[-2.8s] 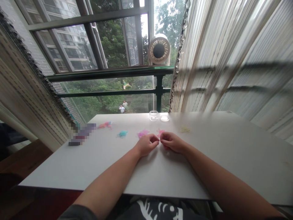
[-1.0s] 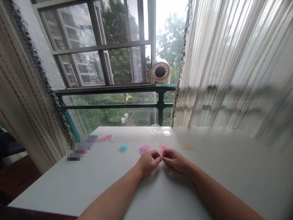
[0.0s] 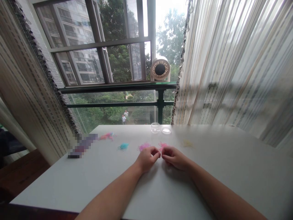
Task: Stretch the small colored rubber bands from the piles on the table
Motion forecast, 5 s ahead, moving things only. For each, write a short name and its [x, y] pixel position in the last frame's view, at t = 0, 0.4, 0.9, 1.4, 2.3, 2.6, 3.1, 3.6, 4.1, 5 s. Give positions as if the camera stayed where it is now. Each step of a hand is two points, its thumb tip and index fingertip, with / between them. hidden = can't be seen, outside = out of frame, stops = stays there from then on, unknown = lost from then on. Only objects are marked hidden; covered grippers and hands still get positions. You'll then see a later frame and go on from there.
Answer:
left hand: [159, 154]/[161, 156] [160, 154]/[161, 157] [160, 155]/[161, 158] [159, 154]/[160, 155] [158, 153]/[160, 155] [158, 153]/[160, 156] [155, 150]/[156, 151] [143, 145]/[143, 145] [143, 145]/[144, 145] [143, 147]/[146, 148]

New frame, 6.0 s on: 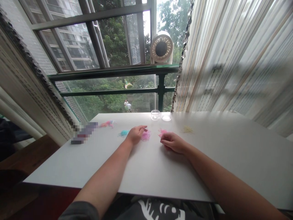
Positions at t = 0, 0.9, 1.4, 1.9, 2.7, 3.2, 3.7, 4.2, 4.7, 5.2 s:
left hand: [144, 128]/[148, 127] [143, 131]/[147, 130] [143, 132]/[147, 131] [142, 133]/[146, 127] [142, 133]/[146, 127] [144, 135]/[147, 130] [143, 133]/[146, 130] [143, 132]/[146, 127] [133, 120]/[133, 116] [95, 129]/[98, 125]

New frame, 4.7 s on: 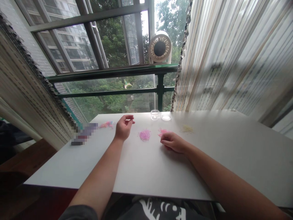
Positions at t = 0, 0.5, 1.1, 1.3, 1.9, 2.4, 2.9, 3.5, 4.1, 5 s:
left hand: [133, 120]/[133, 117] [95, 130]/[98, 126] [114, 133]/[115, 130] [113, 132]/[114, 130] [112, 131]/[112, 131] [111, 130]/[111, 131] [112, 131]/[111, 132] [116, 128]/[114, 127] [161, 141]/[161, 139] [160, 144]/[160, 141]

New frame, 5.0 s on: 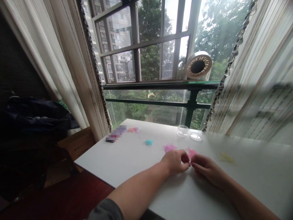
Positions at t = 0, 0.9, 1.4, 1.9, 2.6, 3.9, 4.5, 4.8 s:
left hand: [190, 166]/[188, 162] [186, 162]/[186, 159] [187, 162]/[187, 159] [186, 162]/[186, 159] [191, 165]/[190, 165] [169, 145]/[170, 145] [170, 148]/[170, 147] [171, 147]/[171, 146]
right hand: [190, 163]/[193, 168] [191, 162]/[194, 164] [191, 164]/[191, 161] [192, 164]/[195, 165] [192, 166]/[196, 167] [199, 170]/[201, 168] stops

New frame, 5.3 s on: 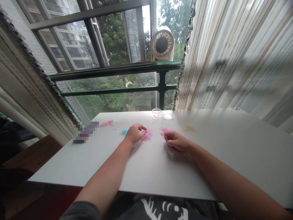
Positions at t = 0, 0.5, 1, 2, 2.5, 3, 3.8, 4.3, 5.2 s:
left hand: [146, 131]/[146, 131] [141, 133]/[146, 129] [155, 133]/[155, 129] [151, 127]/[151, 127] [163, 142]/[163, 143] [161, 144]/[162, 143] [143, 132]/[145, 131] [142, 131]/[144, 131] [147, 130]/[150, 130]
right hand: [168, 144]/[170, 142] [169, 144]/[169, 143] [168, 144]/[169, 143] [165, 142]/[167, 141] stops

